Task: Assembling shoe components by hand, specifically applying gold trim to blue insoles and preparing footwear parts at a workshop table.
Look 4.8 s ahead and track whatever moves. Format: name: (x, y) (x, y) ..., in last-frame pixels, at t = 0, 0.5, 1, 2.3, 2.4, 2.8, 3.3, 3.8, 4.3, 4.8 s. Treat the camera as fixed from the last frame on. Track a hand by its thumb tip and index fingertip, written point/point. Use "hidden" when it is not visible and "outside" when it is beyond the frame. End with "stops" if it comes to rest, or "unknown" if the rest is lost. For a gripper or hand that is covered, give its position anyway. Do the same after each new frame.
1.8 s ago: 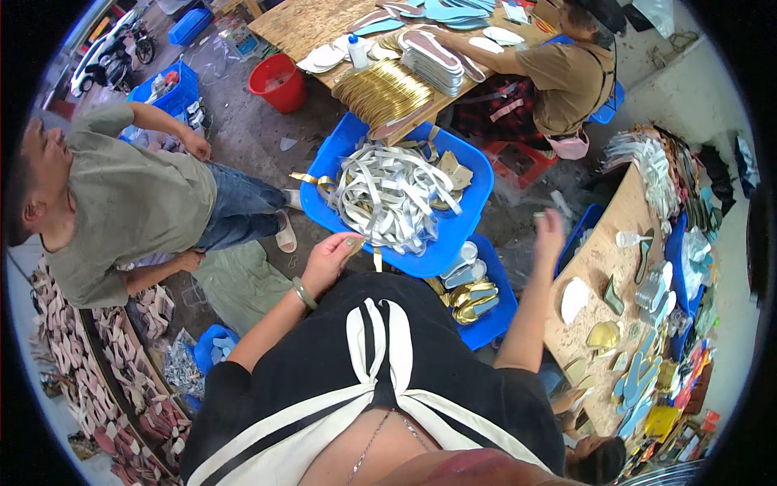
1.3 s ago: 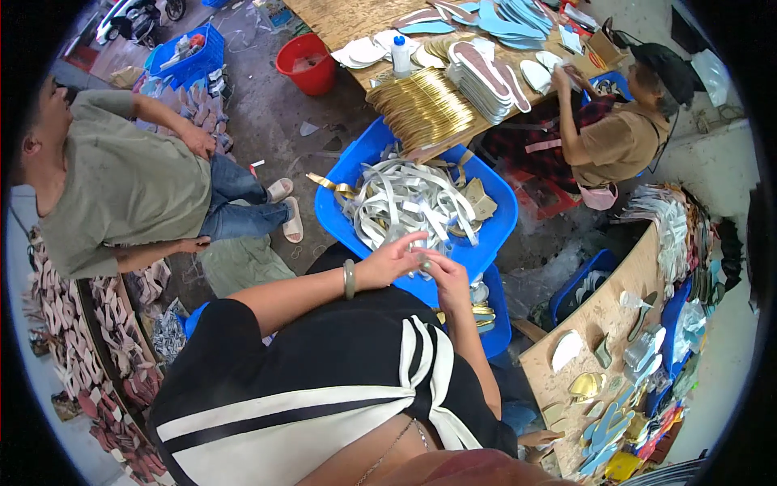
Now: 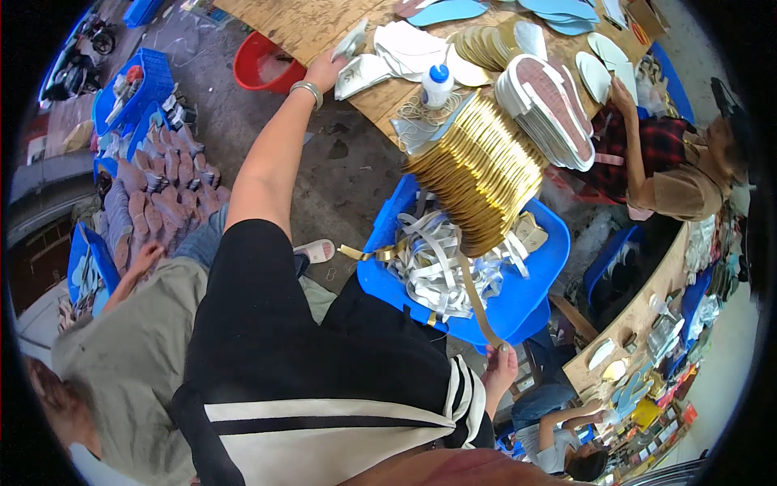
gold trim strip: (477, 306) (470, 292) (478, 292) (539, 300) (541, 302) (541, 323) (551, 354) (535, 389) (521, 404) (532, 400)
stack of silver-white shoe pieces: (351, 40) (313, 38) (372, 78) (513, 292) (515, 293) (523, 319) (535, 360) (528, 411) (529, 417) (522, 416)
left hand: (345, 61)/(345, 49) (308, 42)/(308, 36) (359, 71)/(367, 61) (501, 263)/(506, 269) (501, 264)/(506, 269) (508, 294)/(515, 286) (520, 310)/(534, 316) (520, 353)/(553, 354) (525, 352)/(552, 356) (536, 350)/(549, 346)
right hand: (504, 346)/(502, 342) (505, 337)/(501, 334) (514, 335)/(513, 334) (524, 295)/(527, 287) (527, 298)/(531, 289) (531, 317)/(532, 311) (539, 350)/(545, 338) (528, 383)/(544, 384) (518, 398)/(527, 400) (524, 393)/(535, 395)

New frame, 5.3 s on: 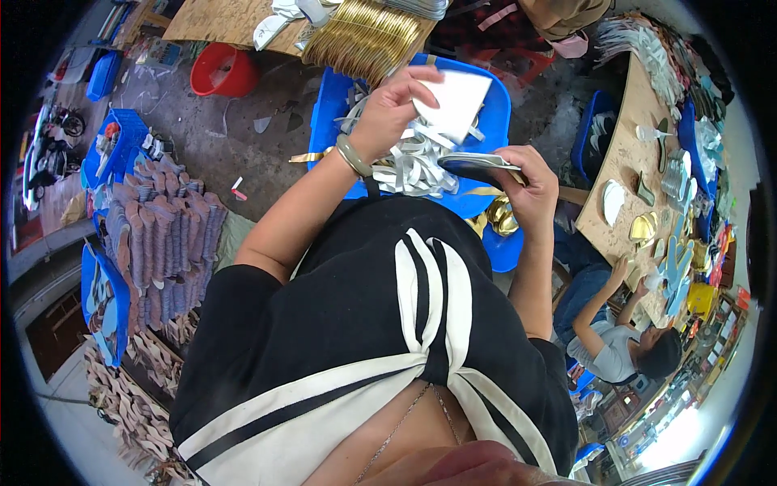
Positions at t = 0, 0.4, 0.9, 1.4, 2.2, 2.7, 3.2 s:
gold trim strip: (488, 191) (510, 182) (473, 185) (487, 189) (479, 171) stops
stack of silver-white shoe pieces: (477, 166) (475, 171) (439, 175) (416, 206) (410, 215) stops
single silver-white shoe piece: (453, 103) (445, 94) (455, 104) (462, 137) (460, 146) (457, 165) (459, 170)
left hand: (425, 104)/(431, 104) (414, 99)/(433, 105) (432, 112)/(441, 103) (448, 153)/(456, 133) (447, 176)/(457, 149) (446, 173)/(457, 158) (446, 166)/(457, 158)
right hand: (490, 171)/(497, 156) (489, 175)/(494, 163) (457, 180)/(459, 167) (485, 180)/(492, 160) (455, 166)/(459, 160) stops

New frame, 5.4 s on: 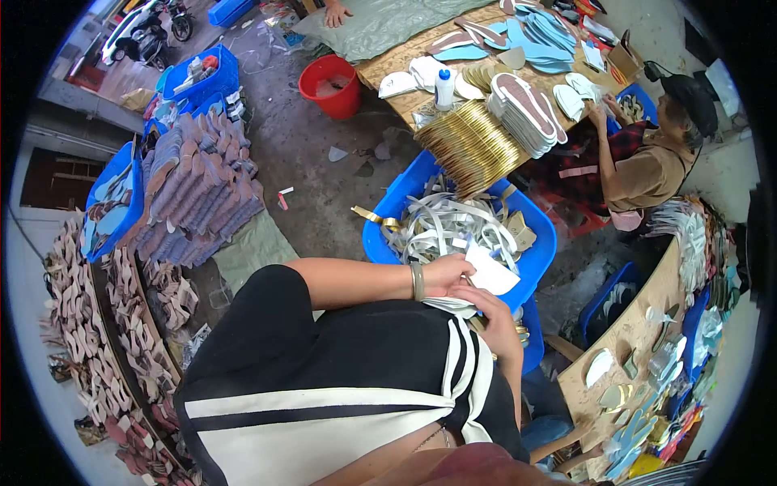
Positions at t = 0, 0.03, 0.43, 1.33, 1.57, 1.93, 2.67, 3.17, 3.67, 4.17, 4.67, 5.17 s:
stack of silver-white shoe pieces: (452, 305) (452, 304) (445, 280) (467, 226) (459, 222) (456, 224) (397, 86) (412, 74) stops
single silver-white shoe piece: (489, 270) (489, 269) (485, 249) (451, 210) (444, 199) hidden hidden hidden hidden hidden hidden hidden
left hand: (474, 272)/(475, 267) (472, 271)/(472, 266) (470, 254)/(473, 236) (442, 225)/(452, 216) (440, 223)/(445, 211) (446, 230)/(450, 213) (395, 89)/(391, 84) (420, 109)/(412, 100) unknown
right hand: (468, 323)/(460, 295) (465, 319)/(457, 292) (450, 287)/(451, 272) (461, 242)/(463, 241) (459, 236)/(464, 231) (459, 230)/(465, 225) (465, 265)/(465, 266) (465, 272)/(462, 275) (475, 297)/(477, 296) (479, 341)/(480, 339) (491, 352)/(492, 349) (494, 362)/(495, 358)

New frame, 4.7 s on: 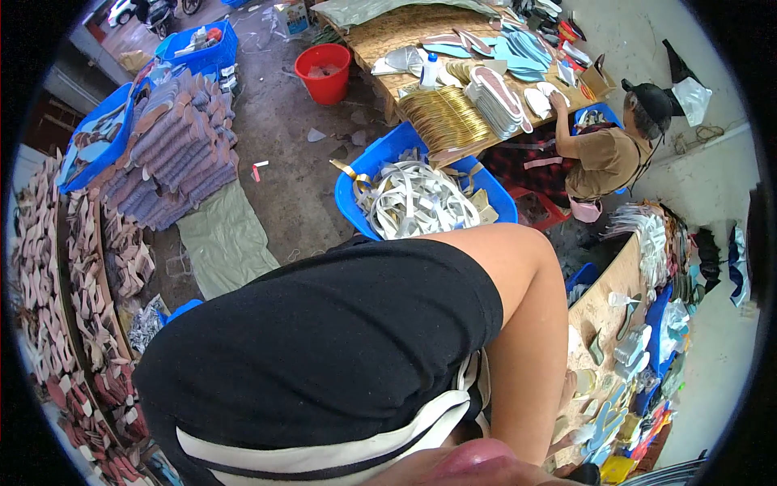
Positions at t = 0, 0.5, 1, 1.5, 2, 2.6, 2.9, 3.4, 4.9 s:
left hand: outside outside outside outside outside outside outside outside (373, 284)/(373, 284)
right hand: (458, 308)/(459, 307) (461, 319)/(462, 317) (466, 331)/(466, 330) (464, 330)/(464, 328) (466, 325)/(466, 322) (471, 325)/(470, 323) (473, 321)/(472, 319) (480, 314)/(479, 312) (547, 389)/(547, 380)

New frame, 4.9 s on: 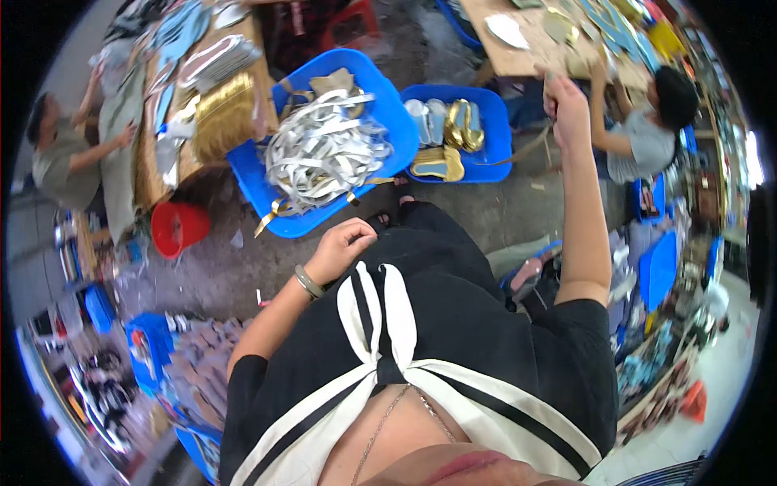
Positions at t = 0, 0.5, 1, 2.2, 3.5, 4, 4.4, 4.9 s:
gold trim strip: (529, 146) (540, 176) (639, 220) (689, 249) (713, 197) (706, 155) (692, 113) (695, 110)
left hand: (369, 238)/(370, 237) (499, 180)/(506, 141) (633, 233)/(626, 230) (671, 213)/(668, 217) (713, 201)/(713, 198) (707, 156)/(706, 160) (694, 117)/(692, 114) (696, 113)/(695, 113)
right hand: (548, 77)/(537, 73) (610, 150)/(601, 126) (667, 248)/(661, 220) (710, 299)/(711, 294) (683, 225)/(683, 222) (685, 168)/(683, 165) (680, 121)/(679, 117) (659, 83)/(657, 79)

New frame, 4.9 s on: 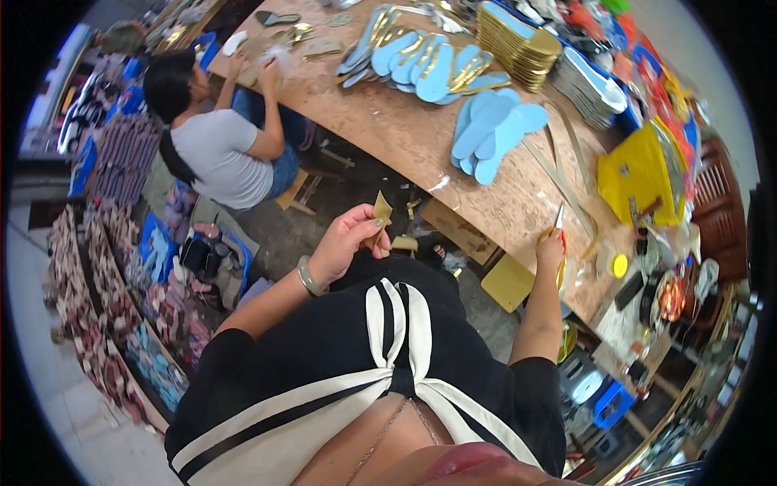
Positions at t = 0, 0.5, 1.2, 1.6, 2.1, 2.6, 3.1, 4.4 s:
gold trim strip: (381, 214) (345, 213) (347, 169) (334, 172) (341, 181) (382, 164) (374, 170) (375, 123)
orange-handled scissors: (556, 231) (552, 227) (377, 205) (312, 195) (485, 217) (540, 184) stops
light blue insole: (484, 124) (484, 124) (484, 124) (484, 124) (484, 124) (484, 124) (483, 128) (253, 107)
left hand: (376, 222)/(386, 225) (345, 209)/(350, 201) (343, 178)/(350, 180) (329, 181)/(335, 185) (337, 186)/(345, 184) (373, 169)/(383, 149) (367, 185)/(381, 174) (255, 100)/(275, 80)
right hand: (548, 232)/(557, 229) (549, 232)/(562, 234) (415, 236)/(420, 203) (364, 227)/(374, 195) (498, 224)/(513, 218) (515, 134)/(523, 134) (503, 115)/(505, 108) (361, 63)/(353, 55)

